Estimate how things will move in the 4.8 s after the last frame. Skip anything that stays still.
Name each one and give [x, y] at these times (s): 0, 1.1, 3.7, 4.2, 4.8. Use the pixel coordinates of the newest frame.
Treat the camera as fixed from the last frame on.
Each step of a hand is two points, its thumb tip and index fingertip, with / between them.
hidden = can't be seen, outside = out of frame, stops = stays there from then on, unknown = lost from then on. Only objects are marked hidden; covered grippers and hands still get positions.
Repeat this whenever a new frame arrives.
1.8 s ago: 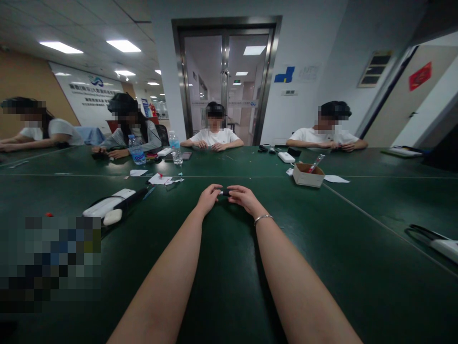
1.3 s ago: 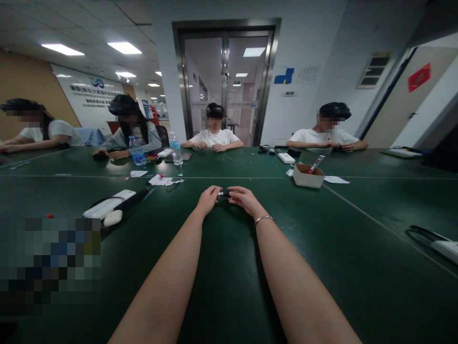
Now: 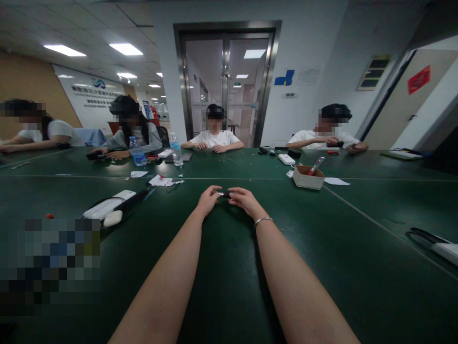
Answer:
left hand: [218, 194]/[221, 189] [226, 192]/[222, 195] [227, 198]/[225, 198] [227, 198]/[226, 198] [224, 193]/[224, 191]
right hand: [230, 196]/[229, 190] [222, 206]/[224, 200] unknown

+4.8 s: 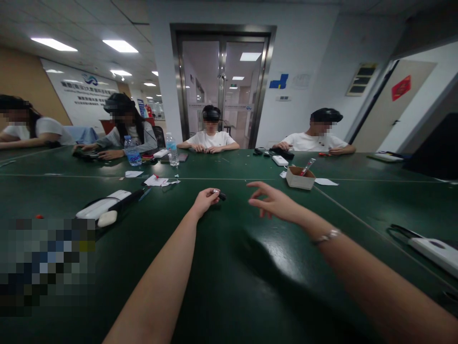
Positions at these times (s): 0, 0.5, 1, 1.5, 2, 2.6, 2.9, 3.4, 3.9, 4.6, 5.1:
left hand: [220, 193]/[220, 191] [217, 192]/[217, 190] [216, 189]/[214, 193] [216, 188]/[213, 196] [216, 187]/[213, 200] [214, 188]/[213, 202] [215, 188]/[213, 201] [215, 189]/[213, 191] stops
right hand: [251, 202]/[250, 189] [220, 191]/[220, 189] [220, 193]/[221, 190] stops

